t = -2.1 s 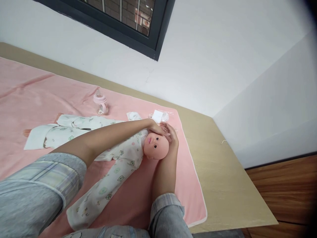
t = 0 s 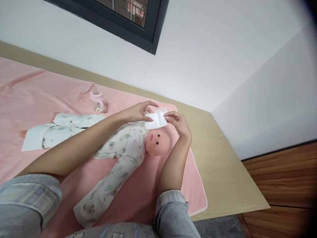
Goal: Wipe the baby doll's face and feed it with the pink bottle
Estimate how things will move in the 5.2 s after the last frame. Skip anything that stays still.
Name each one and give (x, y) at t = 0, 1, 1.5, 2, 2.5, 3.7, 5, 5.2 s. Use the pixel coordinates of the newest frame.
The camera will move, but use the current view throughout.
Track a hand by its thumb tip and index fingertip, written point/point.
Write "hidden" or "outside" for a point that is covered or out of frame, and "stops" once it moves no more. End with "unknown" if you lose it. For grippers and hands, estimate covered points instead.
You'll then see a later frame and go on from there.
white folded tissue: (156, 120) (141, 122) (144, 139) (147, 140) (146, 139) (149, 133) (148, 137) (147, 140)
left hand: (154, 121)/(158, 108) (144, 123)/(147, 122) (145, 140)/(141, 140) (145, 140)/(142, 140) (144, 138)/(142, 140) (143, 132)/(150, 134) (141, 136)/(147, 140) (142, 138)/(146, 143)
right hand: (165, 118)/(165, 116) (150, 124)/(144, 122) (170, 121)/(164, 120) (160, 124)/(156, 123) stops

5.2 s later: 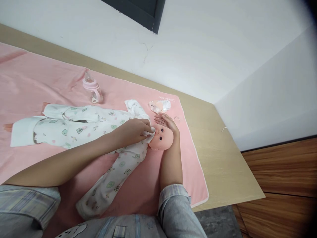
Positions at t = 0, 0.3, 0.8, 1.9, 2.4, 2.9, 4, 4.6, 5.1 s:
white folded tissue: (150, 134) (150, 133) (150, 129) (153, 131) (153, 129) (147, 119) (153, 102) (158, 102) (157, 105)
clear bottle cap: (177, 119) (177, 119) (177, 119) (177, 119) (177, 119) hidden hidden hidden (178, 112)
left hand: (144, 133)/(148, 137) (146, 132)/(148, 136) (148, 129)/(150, 131) (144, 131)/(155, 132) (145, 130)/(155, 131) (139, 121)/(150, 124) (106, 91)/(116, 85) (88, 80)/(94, 76) (89, 87)/(83, 69)
right hand: (163, 115)/(160, 114) (163, 115)/(160, 114) (163, 115)/(160, 114) (163, 115)/(160, 114) (162, 115)/(160, 114) (171, 114)/(166, 112) (157, 107)/(155, 106) (159, 105)/(159, 99) (177, 110)/(176, 107)

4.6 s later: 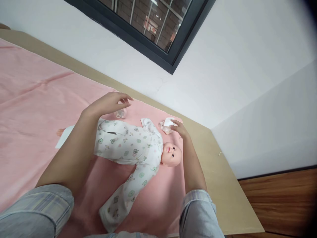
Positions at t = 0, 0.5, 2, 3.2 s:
pink baby bottle: (120, 109) (122, 106) (125, 105) (163, 128)
clear bottle cap: hidden (184, 133) (182, 140) (178, 128)
left hand: (132, 105)/(132, 101) (124, 107)/(123, 94) (129, 110)/(127, 97) (167, 135)/(170, 115)
right hand: (171, 126)/(170, 121) (184, 132)/(183, 129) (181, 139)/(188, 136) (167, 134)/(180, 119)

